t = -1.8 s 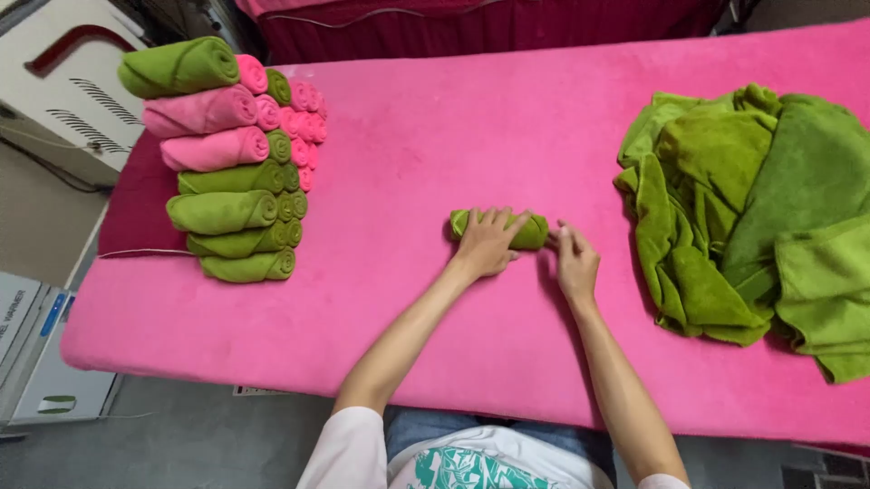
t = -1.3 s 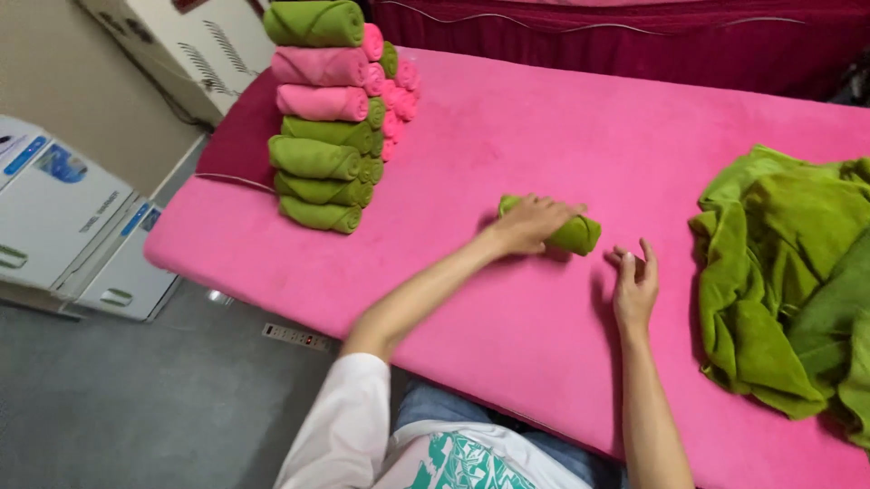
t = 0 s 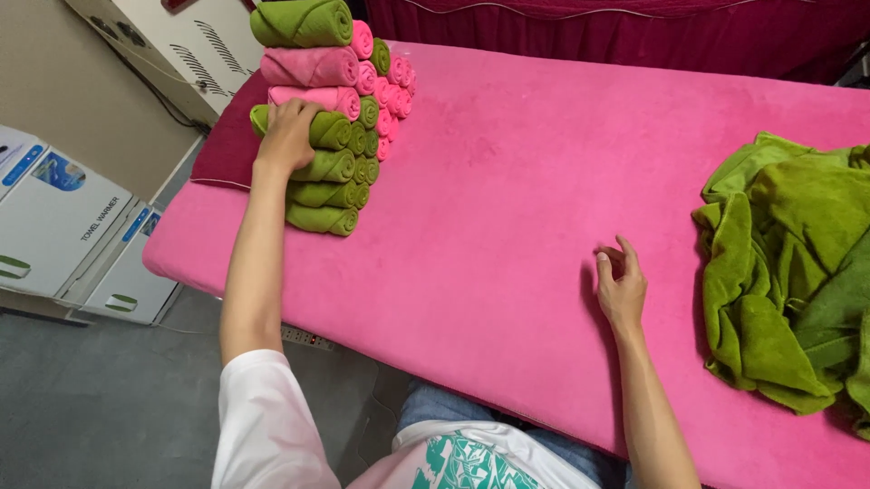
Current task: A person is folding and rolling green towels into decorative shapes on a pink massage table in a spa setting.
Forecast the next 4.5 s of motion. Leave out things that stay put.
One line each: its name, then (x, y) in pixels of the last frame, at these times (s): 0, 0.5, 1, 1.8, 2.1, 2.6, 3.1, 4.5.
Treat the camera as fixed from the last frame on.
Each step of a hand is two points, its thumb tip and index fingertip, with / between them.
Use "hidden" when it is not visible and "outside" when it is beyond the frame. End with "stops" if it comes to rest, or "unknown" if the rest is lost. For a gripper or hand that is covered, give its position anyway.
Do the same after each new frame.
green towel: (741, 312) (741, 312) (741, 312) (750, 300) (750, 295) (669, 291) (659, 291) (570, 283)
left hand: (304, 147)/(325, 107) (369, 165)/(352, 144) (516, 240)/(505, 259) (517, 237)/(507, 268) (521, 236)/(508, 265) (547, 237)/(532, 247) (607, 239)/(608, 226) (540, 178)/(558, 178)
right hand: (600, 257)/(616, 234) (602, 259)/(618, 236) (607, 262)/(616, 244) (719, 286)/(730, 285) (724, 279)/(728, 291) (629, 301)/(629, 304) (618, 308)/(622, 310) (584, 236)/(584, 199)

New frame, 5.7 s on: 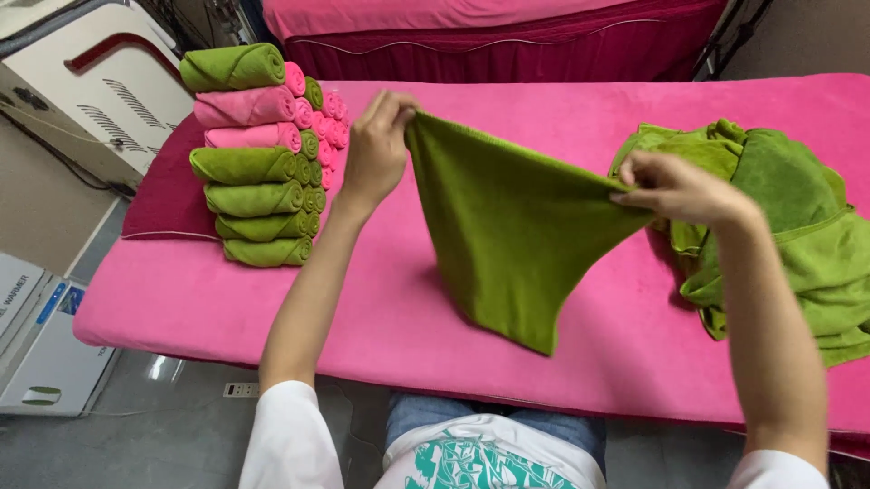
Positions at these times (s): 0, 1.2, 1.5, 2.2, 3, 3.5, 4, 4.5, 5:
green towel: (514, 224) (500, 136) (496, 110) (490, 277) (493, 260) (495, 242) (494, 236) (493, 155) (513, 198)

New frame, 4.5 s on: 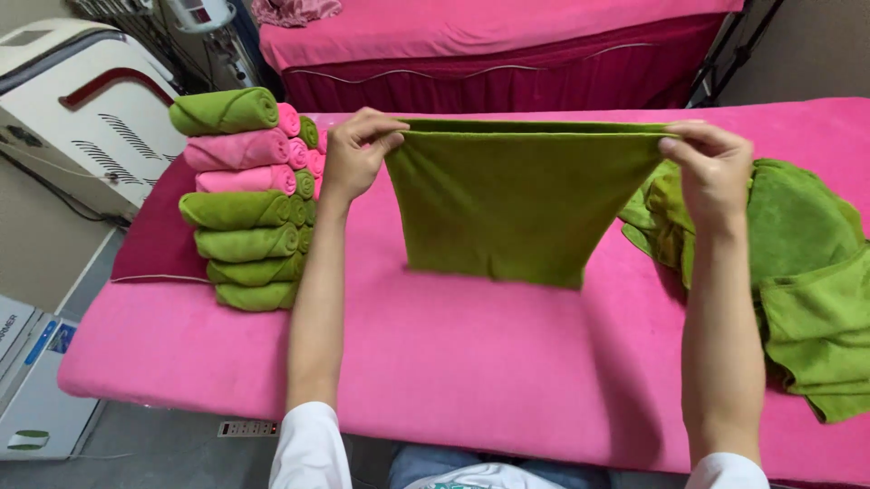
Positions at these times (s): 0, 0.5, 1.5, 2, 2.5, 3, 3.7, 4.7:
green towel: (506, 201) (534, 235) (515, 311) (509, 293) (507, 280) stops
left hand: (404, 134)/(407, 125) (374, 160)/(368, 157) (428, 214)/(430, 205) (440, 199)/(440, 196) (499, 229)/(497, 215) (499, 227)/(494, 213) (501, 223)/(495, 206) (504, 265)/(502, 243)
right hand: (658, 143)/(669, 127) (793, 157)/(823, 134) (633, 227)/(636, 213) (581, 206)/(585, 203) (514, 230)/(517, 219) (508, 227)/(512, 212) (506, 220)/(511, 205) (509, 257)/(512, 238)

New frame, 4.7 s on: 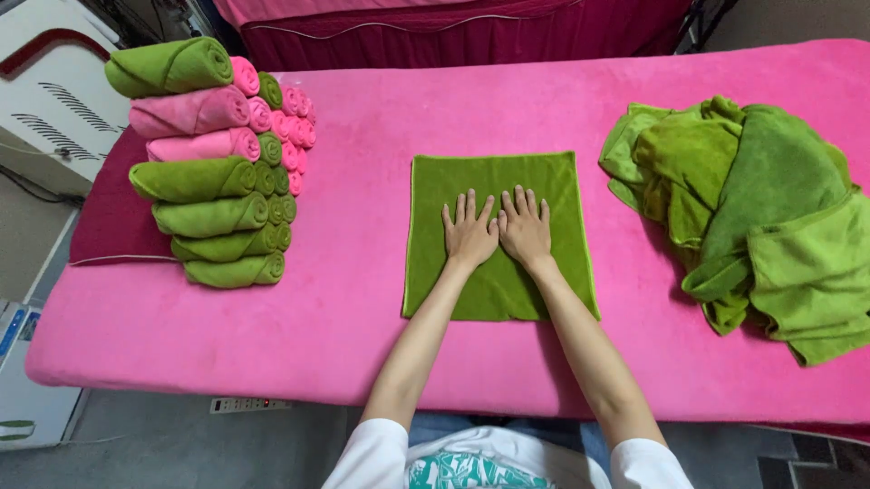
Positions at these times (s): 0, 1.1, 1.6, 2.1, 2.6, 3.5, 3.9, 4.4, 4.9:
left hand: (495, 221)/(492, 198) (470, 337)/(465, 302) (417, 328)/(424, 323) (455, 347)/(453, 326) (485, 349)/(479, 321) (517, 317)/(510, 278) (532, 358)/(532, 318) (496, 248)/(492, 226) (488, 189)/(483, 169)
right hand: (500, 212)/(503, 193) (488, 324)/(498, 284) (485, 340)/(482, 319) (471, 333)/(477, 331) (504, 340)/(515, 332) (550, 313)/(557, 304) (553, 333)/(566, 334) (505, 258)/(510, 239) (512, 186)/(518, 167)

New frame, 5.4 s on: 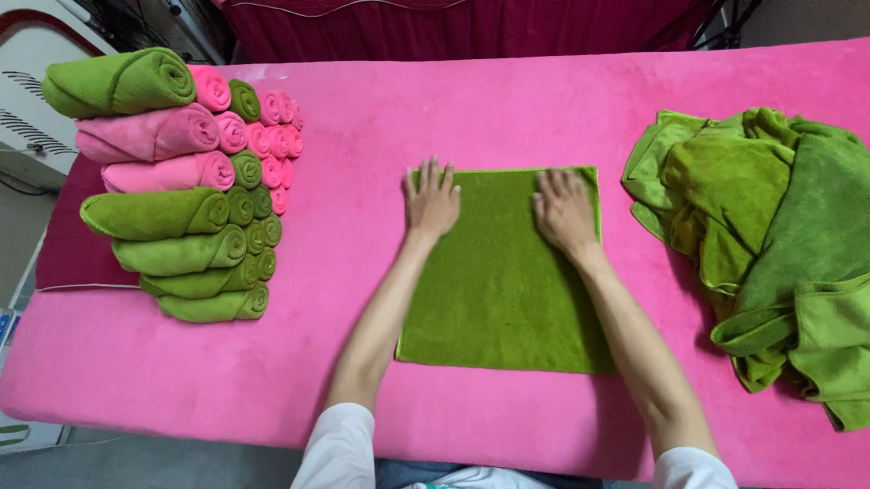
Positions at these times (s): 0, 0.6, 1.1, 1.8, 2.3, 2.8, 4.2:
left hand: (459, 186)/(453, 164) (485, 217)/(474, 192) (484, 311)/(468, 277) (454, 356)/(434, 320) (435, 369)/(416, 334) (438, 234)/(426, 209) (429, 158)/(424, 158)
right hand: (536, 193)/(537, 172) (499, 214)/(522, 187) (492, 301)/(522, 271) (529, 354)/(564, 324) (530, 358)/(564, 329) (506, 271)/(519, 243) (538, 184)/(551, 166)

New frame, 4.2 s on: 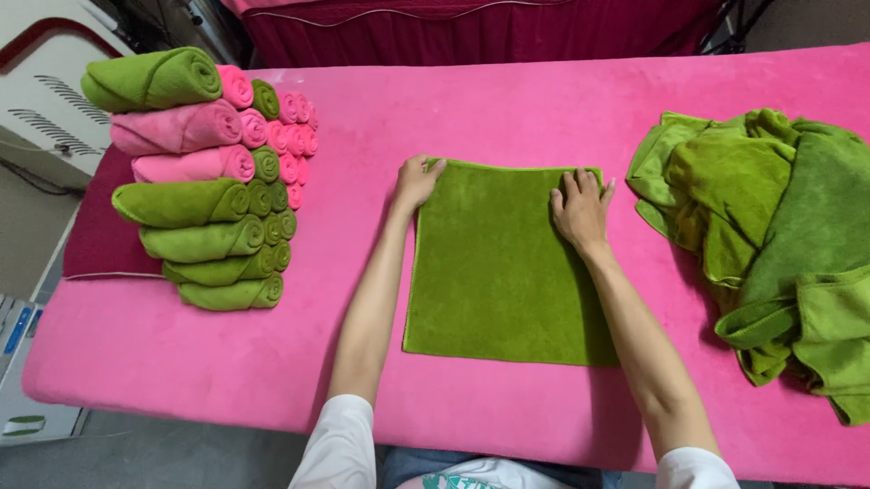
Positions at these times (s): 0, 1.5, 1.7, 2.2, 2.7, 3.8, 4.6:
left hand: (445, 162)/(439, 162) (474, 181)/(472, 180) (480, 183)/(480, 182) (505, 213)/(503, 212) (536, 265)/(532, 257) (544, 279)/(541, 269) (444, 279)/(438, 258)
right hand: (554, 189)/(566, 171) (479, 206)/(472, 214) (499, 195)/(491, 201) (544, 172)/(540, 168) (547, 173)/(543, 166) (547, 186)/(541, 166) (469, 244)/(459, 221)

